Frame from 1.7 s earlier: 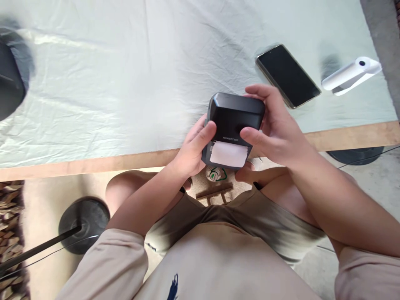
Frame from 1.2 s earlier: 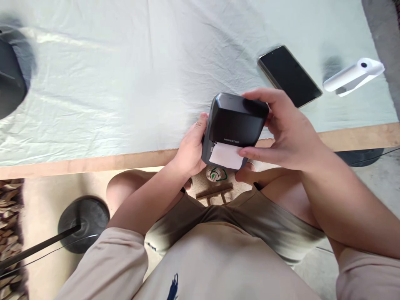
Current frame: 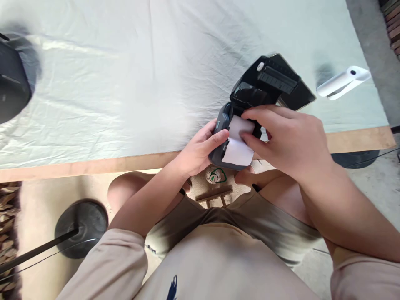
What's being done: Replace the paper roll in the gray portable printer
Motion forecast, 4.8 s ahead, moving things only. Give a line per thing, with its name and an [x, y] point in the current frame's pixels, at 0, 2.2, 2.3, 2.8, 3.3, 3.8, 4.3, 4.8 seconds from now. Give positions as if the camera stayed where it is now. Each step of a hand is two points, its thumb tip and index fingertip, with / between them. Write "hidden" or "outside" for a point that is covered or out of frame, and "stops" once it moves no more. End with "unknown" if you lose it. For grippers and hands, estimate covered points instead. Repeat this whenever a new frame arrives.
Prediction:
gray portable printer: [241, 121] [236, 119] [236, 115] [231, 116] [239, 130] [233, 136] [230, 134] [238, 116]
thin paper roll with wide black core: [239, 137] [268, 114] stops
white paper roll with narrow core: [341, 82] [300, 103] [249, 119] [227, 130] [236, 154] [218, 164] [223, 158] [234, 135]
left hand: [237, 125]/[234, 126] [222, 115]/[227, 123] [224, 113]/[226, 121] [226, 119]/[225, 122] [235, 152]/[221, 110] [228, 138]/[226, 128] [208, 107]/[222, 121] [221, 113]/[229, 120]
right hand: [247, 131]/[239, 119] [274, 123]/[299, 83] [248, 131]/[243, 116] [226, 153]/[232, 142] [308, 106]/[286, 68] [232, 149]/[228, 118] [236, 146]/[226, 113] [223, 130]/[224, 102]

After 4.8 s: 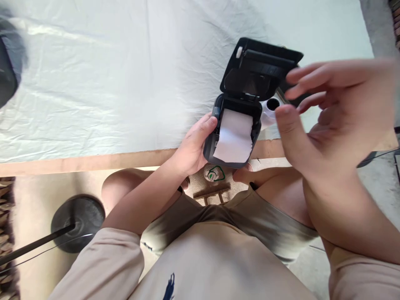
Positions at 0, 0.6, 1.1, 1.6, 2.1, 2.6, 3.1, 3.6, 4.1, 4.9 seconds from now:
gray portable printer: [239, 112] [242, 117] [236, 115] [236, 114] [234, 112] [236, 113] [235, 111] [233, 128] [233, 129] [244, 122]
thin paper roll with wide black core: [270, 111] [270, 111] [270, 111] [270, 111] [310, 83] [247, 123] [231, 134] [228, 157] [229, 156] [242, 142]
white paper roll with narrow core: [235, 133] [248, 134] [384, 60] [348, 78] stops
left hand: [221, 109]/[229, 117] [229, 114]/[230, 115] [215, 105]/[220, 117] [213, 106]/[220, 115] [215, 105]/[220, 115] [223, 113]/[223, 112] [236, 137]/[221, 115] [230, 135]/[221, 109] [210, 101]/[223, 115] [233, 127]/[233, 116]
right hand: [223, 127]/[225, 96] [251, 140]/[244, 115] [354, 60]/[381, 40] [295, 109]/[309, 75] [282, 101]/[308, 54] [245, 121]/[232, 117] [256, 136]/[257, 123] [246, 129]/[241, 95] unknown

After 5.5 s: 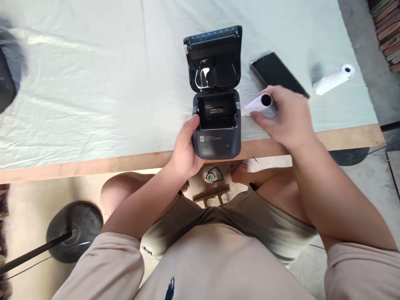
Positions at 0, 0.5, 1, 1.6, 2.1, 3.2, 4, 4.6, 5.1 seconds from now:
gray portable printer: [216, 110] [217, 110] [223, 111] [230, 116] [228, 113] [221, 136] [228, 135] [232, 122] [231, 121]
white paper roll with narrow core: [334, 79] [337, 76] [237, 112] [234, 117] [224, 134] [212, 161] [233, 156] [231, 140] [324, 81]
left hand: [197, 109]/[210, 114] [200, 113]/[212, 116] [209, 112]/[216, 115] [221, 116]/[220, 114] [230, 130]/[217, 114] [212, 119]/[217, 115] [219, 114]/[220, 122] [225, 121]/[218, 116] [221, 117]/[217, 118]
right hand: [251, 114]/[256, 97] [325, 76]/[334, 55] [239, 127]/[241, 87] [241, 118]/[229, 114] [245, 123]/[241, 121] [222, 139]/[225, 118] [241, 129]/[249, 107] [238, 130]/[226, 121] [299, 86]/[285, 73]

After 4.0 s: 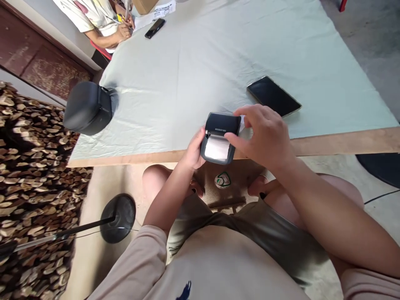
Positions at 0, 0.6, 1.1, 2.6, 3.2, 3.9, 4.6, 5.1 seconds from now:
gray portable printer: [220, 137] [225, 128] [223, 127] [216, 123] [215, 125] [219, 126] [215, 123] [222, 135]
thin paper roll with wide black core: [242, 122] [242, 122] [242, 122] hidden [257, 113] [212, 122] [203, 131] [213, 149]
white paper roll with narrow core: [217, 149] [224, 141] [274, 95] [296, 104] stops
left hand: [209, 122]/[216, 129] [215, 127]/[217, 125] [210, 124]/[216, 126] [203, 120]/[215, 120] [203, 120]/[214, 121] [207, 124]/[216, 120] [211, 129]/[214, 125] [214, 142]/[215, 119]
right hand: [230, 132]/[232, 117] [232, 134]/[225, 129] [265, 100]/[259, 92] unknown

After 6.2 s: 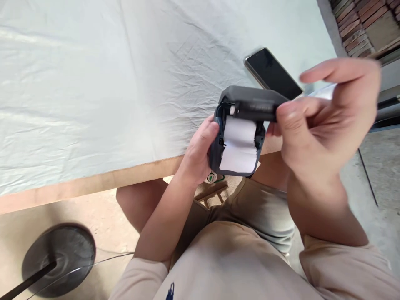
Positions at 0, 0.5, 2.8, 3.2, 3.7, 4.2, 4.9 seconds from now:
gray portable printer: [241, 129] [241, 122] [238, 121] [238, 117] [241, 119] [242, 138] [243, 129]
thin paper roll with wide black core: [239, 142] [243, 141] hidden [273, 109] stops
white paper roll with narrow core: [322, 92] [322, 92] [260, 124] [245, 128] [242, 143] [244, 165] [244, 151]
left hand: [221, 113]/[228, 117] [235, 119]/[232, 114] [233, 123]/[222, 111] [227, 117]/[224, 114] [244, 149]/[210, 98] [237, 141]/[222, 109] [238, 130]/[221, 113]
right hand: [271, 111]/[288, 90] [233, 136]/[236, 119] [246, 133]/[247, 114] [237, 133]/[236, 131] [282, 118]/[297, 53] [241, 159]/[253, 106] [251, 136]/[249, 105]

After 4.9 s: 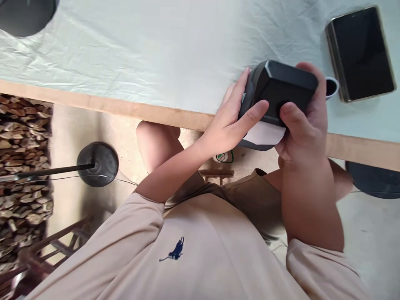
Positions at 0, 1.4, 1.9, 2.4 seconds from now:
right hand: [280, 112]/[299, 69] [279, 118]/[295, 66] [275, 115]/[304, 71] [282, 123]/[292, 68]

